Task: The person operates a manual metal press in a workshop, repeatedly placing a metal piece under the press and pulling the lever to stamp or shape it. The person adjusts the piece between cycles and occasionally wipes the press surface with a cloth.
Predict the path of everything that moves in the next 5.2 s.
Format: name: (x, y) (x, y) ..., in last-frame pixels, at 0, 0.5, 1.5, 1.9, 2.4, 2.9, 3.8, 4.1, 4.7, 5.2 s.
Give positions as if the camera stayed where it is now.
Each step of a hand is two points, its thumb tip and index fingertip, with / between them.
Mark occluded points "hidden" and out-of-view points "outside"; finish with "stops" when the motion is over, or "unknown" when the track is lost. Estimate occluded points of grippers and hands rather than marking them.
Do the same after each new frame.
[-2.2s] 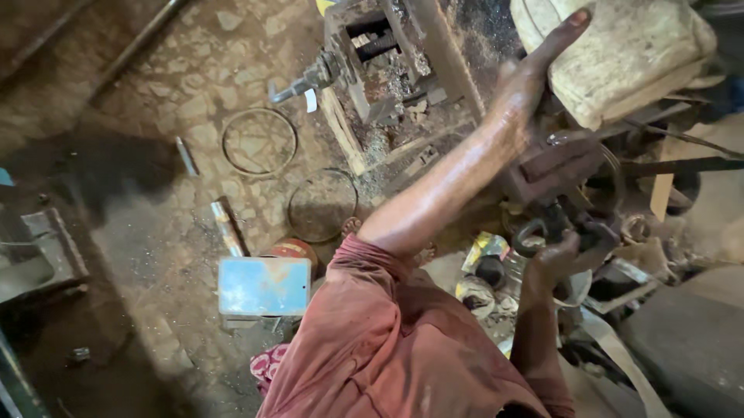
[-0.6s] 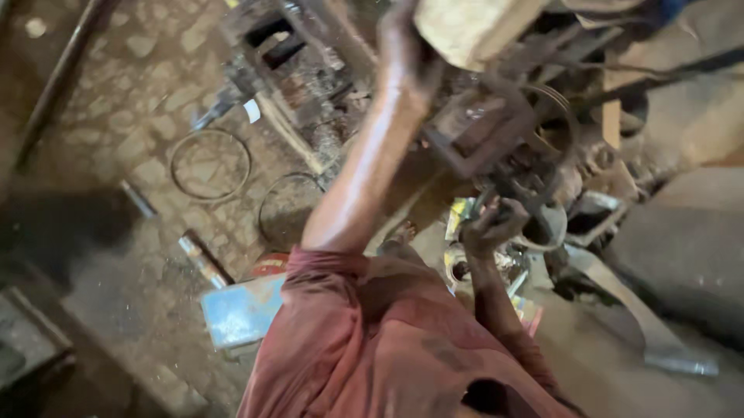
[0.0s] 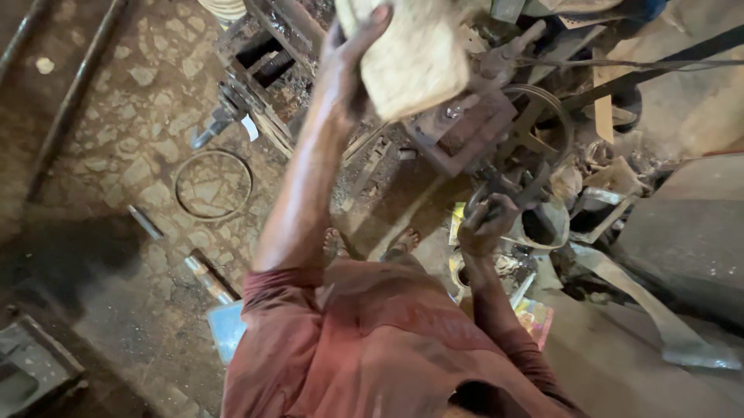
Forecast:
off-white plastic jerry can: (407, 56) (253, 86) (240, 6) (251, 45) (257, 50) stops
metal handwheel with crank handle: (507, 200) (507, 194) (513, 191) (507, 188) (506, 196) (540, 196) (502, 177) (490, 184) (481, 180) (491, 187)
left hand: (382, 27)/(371, 3) (278, 113)/(226, 72) (286, 37)/(212, 14) (270, 13)/outside (232, 62)/(178, 59) (540, 236)/(546, 187) (508, 196)/(513, 172) (487, 205)/(453, 185) (469, 210)/(450, 182) (490, 195)/(470, 163)
right hand: (485, 204)/(493, 198) (520, 178)/(531, 173) (543, 196)/(588, 163) (528, 191)/(525, 150) (489, 219)/(540, 154) (562, 175)/(567, 151) (498, 181)/(498, 163) (503, 185)/(499, 164) (506, 178)/(508, 163) (493, 208)/(503, 182)

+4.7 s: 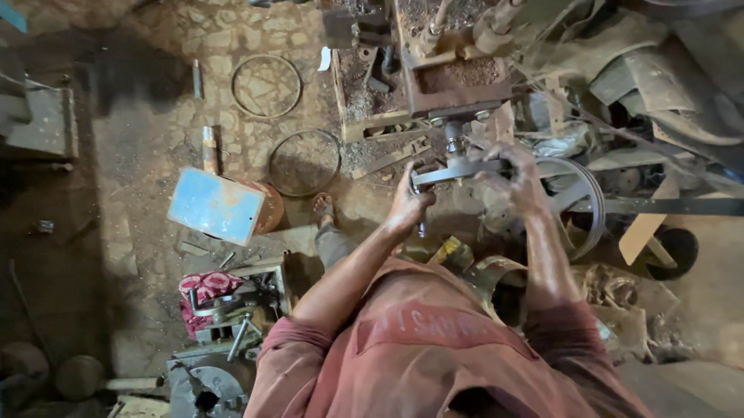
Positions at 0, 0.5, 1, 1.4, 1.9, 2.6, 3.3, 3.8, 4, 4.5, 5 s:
metal handwheel with crank handle: (456, 172) (457, 178) (466, 170) (466, 166) (472, 162) (490, 168) (487, 187) (487, 186) (481, 186) (469, 182) (491, 189)
left hand: (432, 199)/(432, 164) (457, 194)/(459, 157) (439, 195)/(426, 151) (499, 158)/(499, 152) (464, 171)/(466, 156) (485, 189)/(495, 147) (472, 204)/(496, 169) (460, 203)/(487, 163) (443, 202)/(467, 169) (480, 186)/(505, 153) (523, 203)/(536, 192)
right hand: (474, 176)/(485, 164) (442, 187)/(464, 167) (489, 171)/(493, 143) (510, 142)/(494, 129) (477, 166)/(497, 147) (511, 172)/(526, 148) (493, 186)/(521, 169) (492, 191)/(536, 166) (468, 194)/(532, 168) (463, 196)/(520, 171) (470, 209)/(502, 201)

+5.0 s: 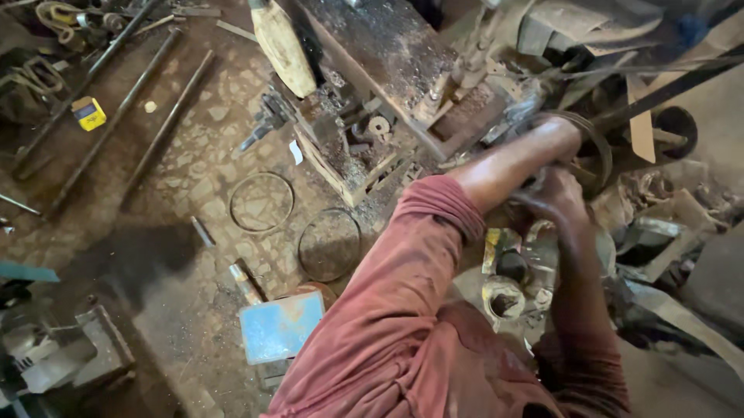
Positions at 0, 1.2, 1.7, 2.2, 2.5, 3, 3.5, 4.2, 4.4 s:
metal handwheel with crank handle: (523, 176) (512, 196) (499, 174) (505, 172) (500, 176) (502, 171) (524, 174) (515, 190) (523, 182)
left hand: (559, 172)/(561, 157) (548, 165)/(543, 164) (517, 166)/(533, 137) (504, 188)/(510, 162) (496, 195)/(495, 166) (518, 173)/(517, 158) (512, 185)/(516, 161) (500, 208)/(495, 191) (516, 212)/(506, 178)
right hand: (517, 202)/(537, 180) (533, 236)/(528, 212) (519, 146)/(498, 147) (510, 174)/(504, 144) (505, 184)/(503, 144) (513, 154)/(499, 139) (530, 169)/(525, 150) (508, 205)/(513, 166) (527, 188)/(531, 150)

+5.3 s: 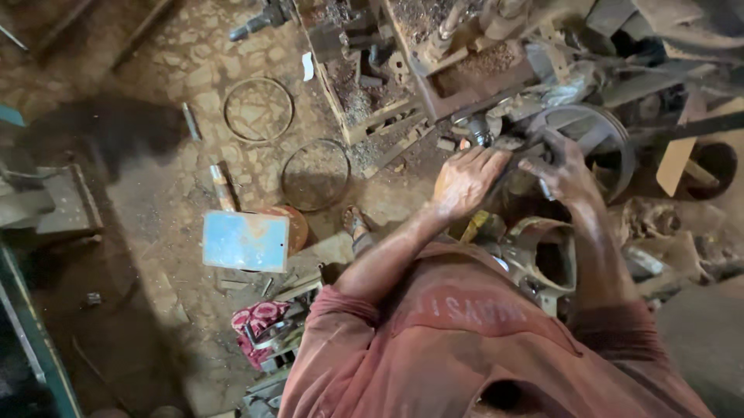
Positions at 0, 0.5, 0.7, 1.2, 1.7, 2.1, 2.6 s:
metal handwheel with crank handle: (511, 160) (511, 176) (523, 169) (535, 175) (520, 188) (502, 177) (506, 185)
left hand: (496, 173)/(502, 157) (490, 194)/(494, 175) (513, 195)/(510, 157) (520, 197)/(523, 160) (494, 207)/(496, 173) (437, 180)/(425, 149) (282, 44)/(227, 8)
right hand: (520, 167)/(533, 141) (506, 187)/(526, 158) (539, 169)/(550, 138) (536, 182)/(569, 160) (487, 199)/(559, 165) (486, 193)/(528, 164) (490, 201)/(541, 170)

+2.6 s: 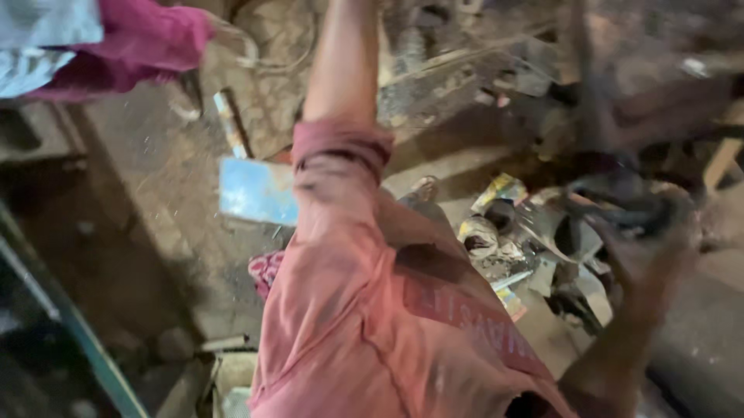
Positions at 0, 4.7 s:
metal handwheel with crank handle: (618, 207) (634, 195)
left hand: (426, 12)/outside outside
right hand: (593, 218)/(668, 202) (554, 203)/(579, 190)

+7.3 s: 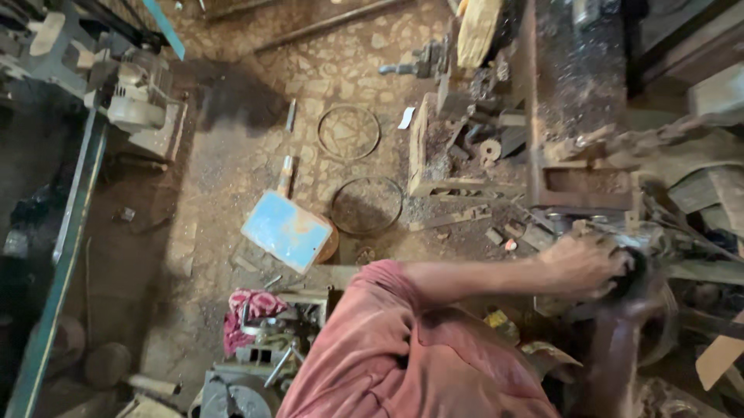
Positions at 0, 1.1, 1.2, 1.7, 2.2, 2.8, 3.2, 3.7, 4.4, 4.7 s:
metal handwheel with crank handle: (599, 267) (565, 273) (568, 272) (586, 268) (570, 273) (601, 270) (582, 278) (578, 282) (569, 274) (594, 265)
left hand: (609, 285)/(611, 256) (548, 282)/(558, 262) (542, 281)/(553, 261) (601, 284)/(595, 267) (557, 281)/(565, 262) (573, 287)/(591, 261) (581, 284)/(597, 268) (568, 286)/(588, 266) (542, 283)/(556, 264) (611, 281)/(607, 259)
right hand: (618, 258)/(621, 240) (595, 249)/(595, 253) (590, 249)/(593, 248) (618, 264)/(604, 258) (577, 278)/(595, 263) (597, 277)/(616, 256) (602, 284)/(602, 263) (572, 290)/(603, 266) (580, 286)/(601, 263) (592, 262)/(589, 237)

